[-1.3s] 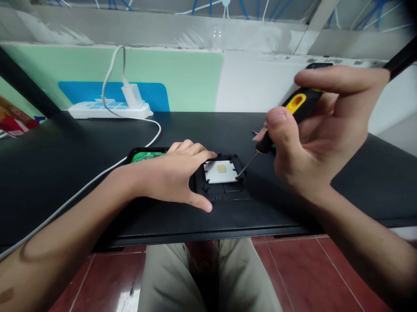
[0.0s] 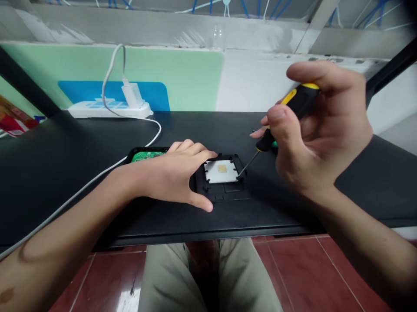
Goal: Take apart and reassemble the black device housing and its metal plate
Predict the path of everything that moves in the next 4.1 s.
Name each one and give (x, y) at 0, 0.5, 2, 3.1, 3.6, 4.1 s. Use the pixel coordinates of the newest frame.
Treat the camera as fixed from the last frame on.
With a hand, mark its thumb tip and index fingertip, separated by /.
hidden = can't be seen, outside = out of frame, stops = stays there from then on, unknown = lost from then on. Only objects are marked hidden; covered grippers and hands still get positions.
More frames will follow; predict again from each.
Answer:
black and yellow screwdriver: (272, 132) (273, 129) (271, 121) (223, 111) (222, 112) (235, 119)
left hand: (212, 208)/(217, 158) (213, 208)/(218, 158) (217, 214)/(220, 153) (184, 130)/(189, 128) (185, 133)/(190, 131) (183, 135)/(189, 133)
right hand: (268, 116)/(289, 66) (295, 111)/(298, 56) (266, 122)/(308, 56) (224, 106)/(237, 89) (222, 108)/(234, 92) (240, 97)/(248, 90)

